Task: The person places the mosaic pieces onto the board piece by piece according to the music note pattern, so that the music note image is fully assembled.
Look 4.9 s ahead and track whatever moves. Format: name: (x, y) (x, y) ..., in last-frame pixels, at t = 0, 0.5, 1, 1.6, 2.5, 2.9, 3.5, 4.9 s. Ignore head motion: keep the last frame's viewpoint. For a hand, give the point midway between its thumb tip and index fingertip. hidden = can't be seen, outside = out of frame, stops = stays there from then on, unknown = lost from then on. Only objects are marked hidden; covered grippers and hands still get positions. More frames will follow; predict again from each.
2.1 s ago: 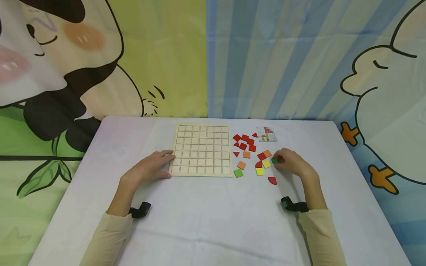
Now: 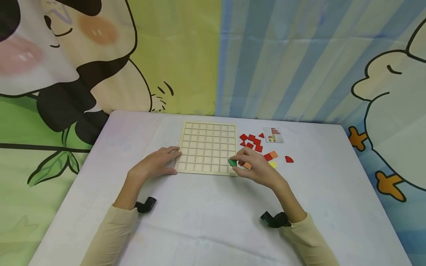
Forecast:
green quarter-circle tile: (232, 163) (199, 161) (190, 166) stops
right hand: (230, 167) (196, 164) (186, 167) (187, 169) (188, 170) (197, 155) (234, 161) (271, 167)

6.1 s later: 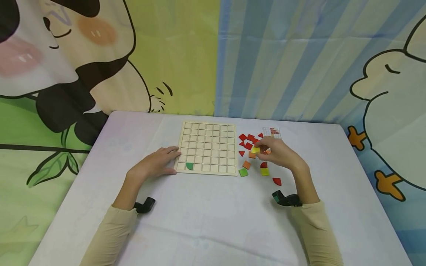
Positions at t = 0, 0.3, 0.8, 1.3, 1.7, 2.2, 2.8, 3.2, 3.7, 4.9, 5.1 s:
yellow square tile: (256, 149) (233, 154) (203, 162) (196, 167) stops
right hand: (254, 154) (232, 158) (201, 166) (195, 171) (195, 171) (196, 172) (195, 172) (198, 171) (235, 144) (261, 159) (254, 154)

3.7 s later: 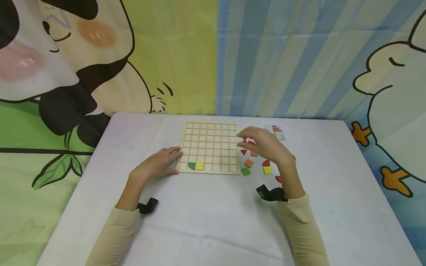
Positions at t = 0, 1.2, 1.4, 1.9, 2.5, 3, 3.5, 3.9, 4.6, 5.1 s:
red quarter-circle tile: (266, 163) (266, 163) (266, 163) (265, 164) (263, 155) (262, 154) (263, 149) (229, 151) (209, 166) (207, 166)
right hand: (236, 143) (264, 157) (256, 152) (264, 163) (262, 155) (260, 157) (258, 154) (227, 153) (206, 167) (205, 167)

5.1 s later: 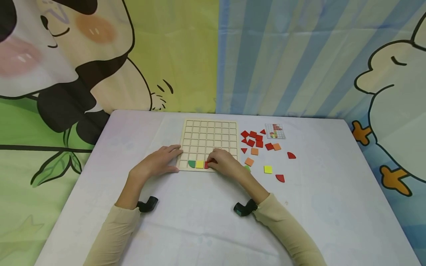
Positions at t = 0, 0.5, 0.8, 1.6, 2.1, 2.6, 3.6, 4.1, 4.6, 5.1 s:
orange square tile: (277, 146) (277, 146) (277, 146) (277, 146) (277, 146) (276, 146) (279, 139) (228, 141) (209, 156) (208, 158)
right hand: (205, 165) (209, 160) (253, 134) (286, 137) (279, 141) (272, 146) (275, 141) (225, 143) (206, 157) (205, 160)

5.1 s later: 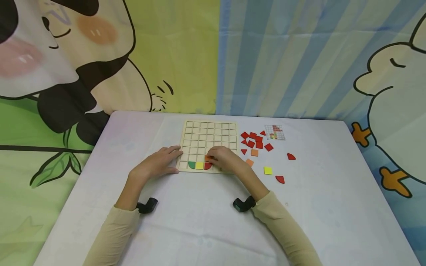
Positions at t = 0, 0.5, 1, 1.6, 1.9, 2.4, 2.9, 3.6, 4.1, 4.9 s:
yellow square tile: (268, 171) (268, 171) (268, 171) (268, 171) (267, 171) (264, 161) (264, 156) (212, 151) (200, 157) (199, 159)
right hand: (205, 161) (206, 162) (215, 157) (265, 161) (266, 170) (264, 162) (261, 158) (210, 156) (198, 159) (197, 162)

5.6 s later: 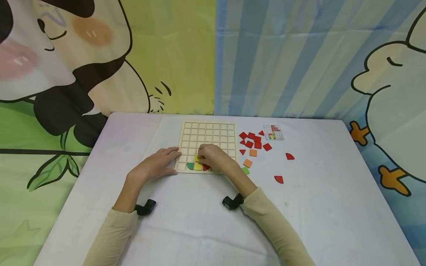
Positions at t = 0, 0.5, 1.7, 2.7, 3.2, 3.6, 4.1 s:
orange square tile: (253, 153) (253, 153) (253, 153) (253, 153) (252, 150) (228, 147) (204, 152)
right hand: (195, 162) (196, 162) (249, 148) (250, 154) (249, 152) (226, 150) (200, 155)

